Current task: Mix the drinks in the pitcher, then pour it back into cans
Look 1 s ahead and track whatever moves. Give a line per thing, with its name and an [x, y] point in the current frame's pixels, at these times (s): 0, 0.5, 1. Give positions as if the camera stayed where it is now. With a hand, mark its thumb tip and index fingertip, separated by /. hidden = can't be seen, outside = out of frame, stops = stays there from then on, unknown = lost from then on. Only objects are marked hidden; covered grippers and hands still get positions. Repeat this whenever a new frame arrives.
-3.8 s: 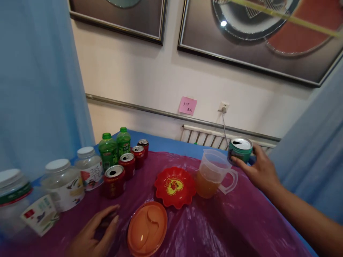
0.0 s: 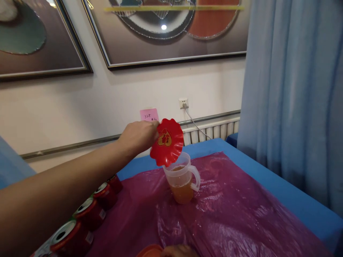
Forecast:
red scalloped dish: [167, 142] [157, 148] hidden
orange pitcher lid: [150, 252] outside outside
left hand: [155, 134]/[155, 131] [142, 142]/[142, 138] unknown

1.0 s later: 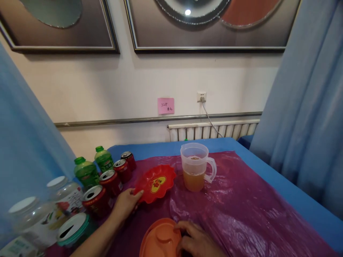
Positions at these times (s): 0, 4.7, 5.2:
orange pitcher lid: [161, 241] [197, 151] [197, 151]
right hand: outside/[174, 256] [219, 218]/[218, 204] [236, 218]/[238, 206]

